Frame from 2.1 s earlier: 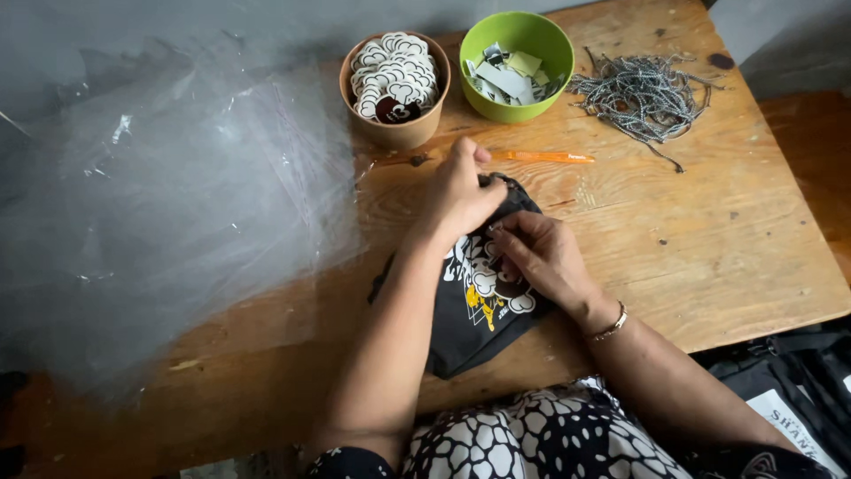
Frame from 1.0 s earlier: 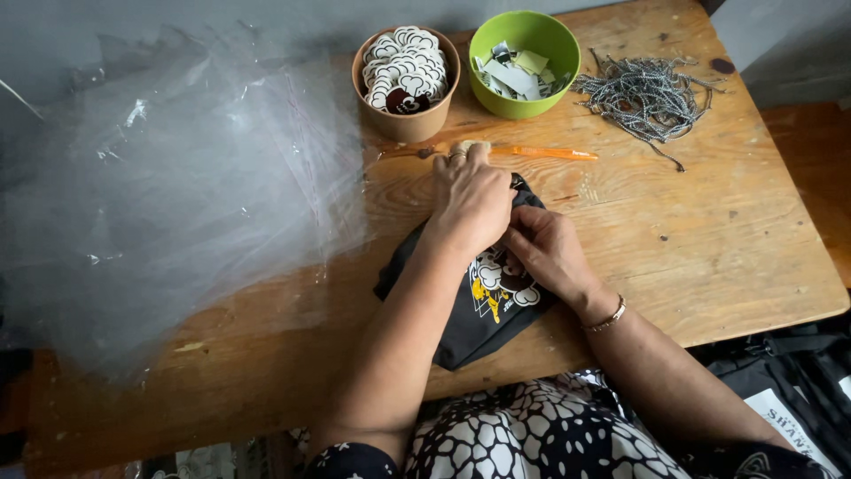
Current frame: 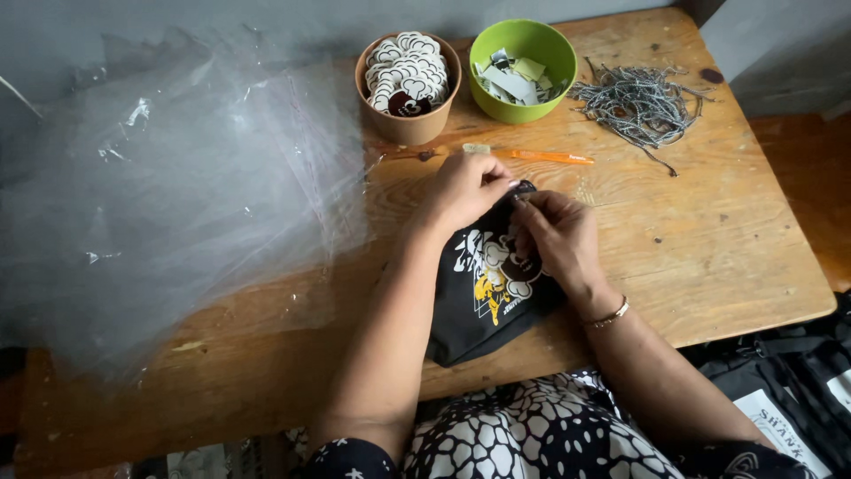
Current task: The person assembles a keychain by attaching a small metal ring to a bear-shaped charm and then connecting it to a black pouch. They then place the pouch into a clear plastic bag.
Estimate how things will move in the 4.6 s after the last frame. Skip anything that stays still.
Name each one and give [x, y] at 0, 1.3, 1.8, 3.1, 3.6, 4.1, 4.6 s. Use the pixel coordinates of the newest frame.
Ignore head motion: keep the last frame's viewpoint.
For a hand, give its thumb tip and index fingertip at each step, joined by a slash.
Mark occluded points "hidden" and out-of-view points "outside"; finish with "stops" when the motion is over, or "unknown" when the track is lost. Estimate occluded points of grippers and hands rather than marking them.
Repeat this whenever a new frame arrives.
left hand: [511, 180]/[511, 180] [511, 187]/[512, 193] stops
right hand: [517, 204]/[513, 204] [521, 200]/[517, 197] [517, 198]/[521, 195] [519, 193]/[519, 188] [520, 201]/[517, 194] [520, 193]/[522, 190] [518, 193]/[522, 187]

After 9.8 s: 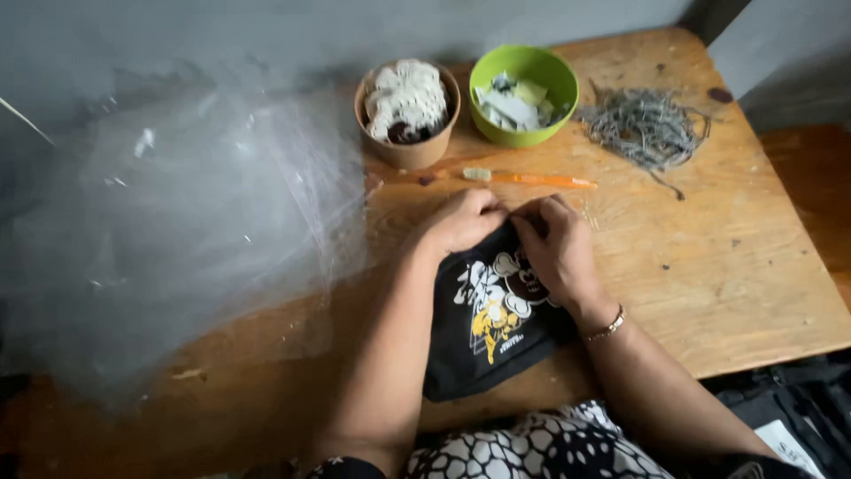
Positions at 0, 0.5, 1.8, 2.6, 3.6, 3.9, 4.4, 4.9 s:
left hand: [512, 214]/[509, 219] [511, 220]/[505, 222] [513, 221]/[506, 222] [514, 218]/[505, 221] [510, 212]/[502, 216] [496, 187]/[496, 199] [504, 193]/[501, 200] [506, 203]/[498, 211]

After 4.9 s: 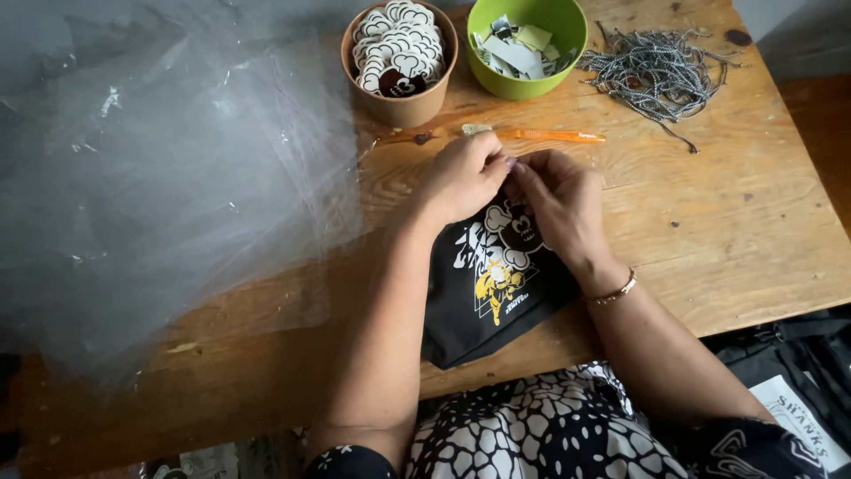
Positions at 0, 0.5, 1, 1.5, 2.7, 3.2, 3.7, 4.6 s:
left hand: [507, 159]/[499, 169] [502, 154]/[495, 168] [507, 175]/[514, 161] [506, 164]/[504, 169] [513, 159]/[518, 147] [513, 157]/[517, 141] [504, 164]/[509, 149] [516, 164]/[513, 149]
right hand: [514, 166]/[511, 166] [504, 173]/[498, 173] [516, 164]/[511, 179] [518, 163]/[515, 170] [515, 169]/[508, 172] [519, 172]/[517, 170] [512, 184]/[513, 178] [506, 181]/[511, 174]

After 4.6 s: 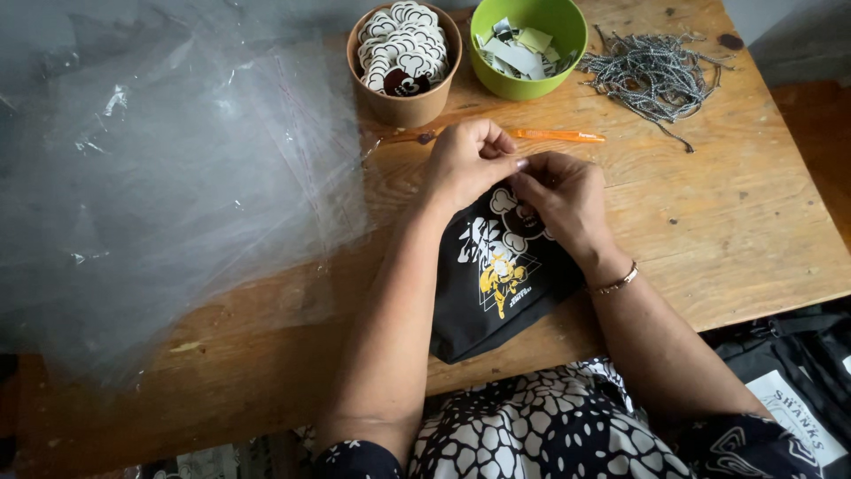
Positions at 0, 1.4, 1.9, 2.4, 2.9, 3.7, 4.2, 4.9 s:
left hand: [519, 162]/[516, 147] [520, 161]/[513, 161] [521, 175]/[513, 179] [518, 174]/[518, 171] [515, 164]/[513, 158] [515, 166]/[515, 159] stops
right hand: [508, 179]/[514, 172] [521, 174]/[520, 167] [527, 170]/[529, 168] [528, 166]/[533, 162] [534, 165]/[533, 158] [517, 179]/[521, 168] [525, 175]/[523, 166] [535, 190]/[527, 179]

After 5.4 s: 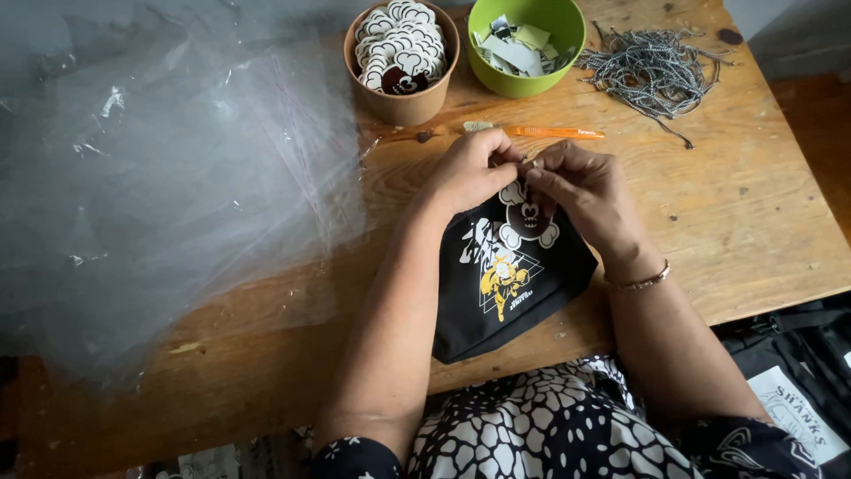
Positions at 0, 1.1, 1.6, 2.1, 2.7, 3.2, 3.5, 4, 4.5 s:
left hand: [522, 167]/[516, 161] [525, 178]/[518, 175] [523, 164]/[515, 164] [526, 170]/[517, 168] [525, 164]/[518, 166] [523, 168]/[523, 159] [527, 159]/[521, 166] [537, 179]/[530, 176] [516, 184]/[536, 164]
right hand: [528, 176]/[530, 176] [530, 164]/[528, 160] [528, 168]/[529, 167] [533, 163]/[532, 164] [516, 181]/[518, 173] [530, 161]/[531, 173] [537, 158]/[535, 172] [534, 168]/[535, 165] [525, 178]/[532, 168]

